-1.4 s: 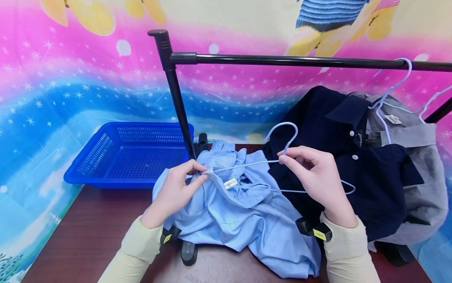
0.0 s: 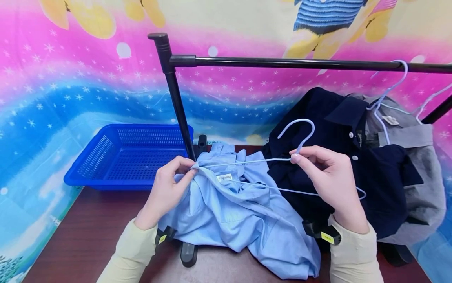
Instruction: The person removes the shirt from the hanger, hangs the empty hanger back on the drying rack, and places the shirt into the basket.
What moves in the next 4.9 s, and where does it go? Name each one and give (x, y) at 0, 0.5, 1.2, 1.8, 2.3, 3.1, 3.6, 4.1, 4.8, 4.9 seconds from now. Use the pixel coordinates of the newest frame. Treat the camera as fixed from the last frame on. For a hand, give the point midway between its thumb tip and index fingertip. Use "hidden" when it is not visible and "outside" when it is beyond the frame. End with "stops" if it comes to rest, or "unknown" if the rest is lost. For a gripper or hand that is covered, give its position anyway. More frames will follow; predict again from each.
pale blue wire hanger: (293, 164) (300, 163) (308, 160) (332, 140) (332, 134) (327, 121) (322, 111) (319, 96) (309, 101) (307, 102)
left hand: (197, 169) (192, 166) (206, 170) (206, 175) (192, 145) (184, 102) (178, 96) stops
right hand: (297, 157) (305, 156) (313, 152) (340, 132) (340, 126) (336, 114) (330, 100) (324, 86) (311, 92) (310, 94)

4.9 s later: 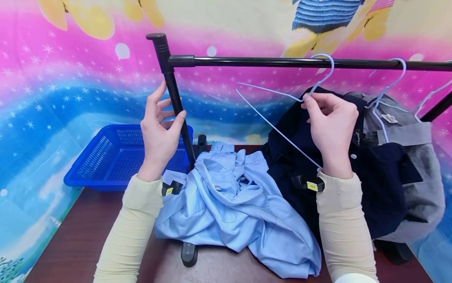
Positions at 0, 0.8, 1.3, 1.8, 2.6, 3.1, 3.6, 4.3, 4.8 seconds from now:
pale blue wire hanger: (306, 101) (318, 100) (315, 103) stops
right hand: (308, 93) (322, 91) (321, 93) (321, 93) (328, 90) (307, 103) (286, 123) (273, 142) (269, 153)

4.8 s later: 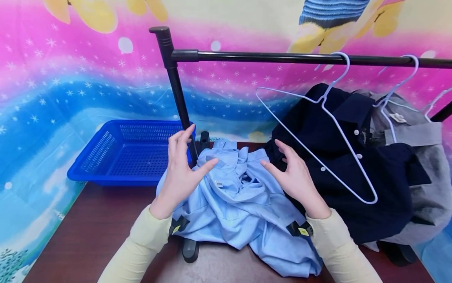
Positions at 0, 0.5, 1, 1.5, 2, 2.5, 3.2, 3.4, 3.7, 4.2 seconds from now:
light blue shirt: (240, 206) (240, 206) (238, 206) (237, 207) (237, 206) (236, 199) (229, 195) (227, 197) (220, 184) (221, 176)
left hand: (207, 143) (219, 166) (219, 182) (216, 188) (212, 195) (216, 172) (225, 170) (225, 172) (206, 151) (204, 153)
right hand: (272, 151) (269, 162) (261, 179) (256, 193) (258, 203) (253, 179) (243, 157) (242, 155) (250, 158) (254, 155)

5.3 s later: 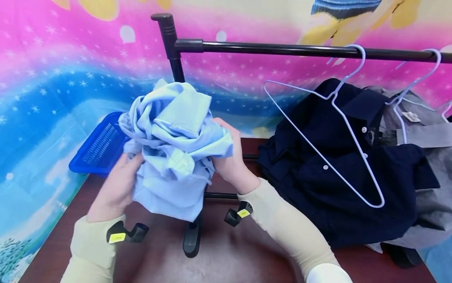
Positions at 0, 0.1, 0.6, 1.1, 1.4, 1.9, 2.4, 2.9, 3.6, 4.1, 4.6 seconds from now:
light blue shirt: (175, 148) (163, 140) (115, 113) (122, 118) (133, 127) (140, 139) (143, 145) (148, 146) (140, 151) stops
left hand: (149, 144) (132, 131) unknown
right hand: (203, 131) (198, 131) (162, 122) (154, 115) (162, 121) (167, 131) (172, 135) (168, 127) (152, 124) (154, 133) (165, 135)

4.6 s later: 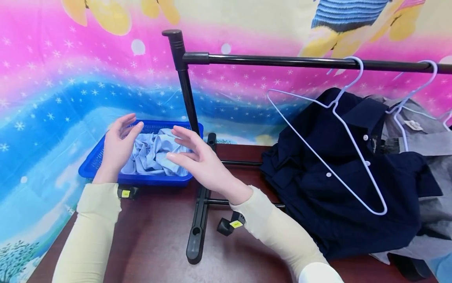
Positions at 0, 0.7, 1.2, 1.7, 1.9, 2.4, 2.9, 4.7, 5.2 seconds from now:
left hand: (138, 118) (152, 116) (168, 118) (183, 118) (190, 120) (198, 122) stops
right hand: (172, 141) (198, 135) (213, 129) (227, 124) (233, 124) (252, 121) (280, 117) unknown

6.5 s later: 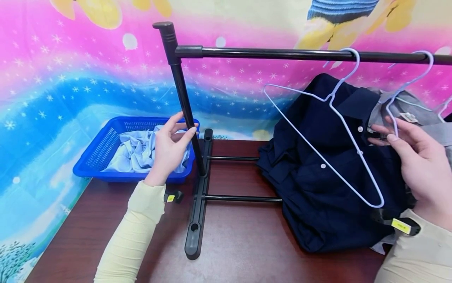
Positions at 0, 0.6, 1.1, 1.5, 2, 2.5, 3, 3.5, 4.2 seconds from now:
navy button shirt: (339, 165) (337, 164) (339, 158) (342, 156) (340, 161) (330, 167) (317, 174) (308, 179) (298, 185)
pale blue wire hanger: (388, 105) (388, 107) (400, 98) (412, 94) (409, 103) (386, 114) (359, 124) (335, 134) (310, 143)
right hand: (392, 126) (395, 125) (406, 119) (418, 118) (413, 128) (394, 137) (368, 143) (344, 151) (320, 159)

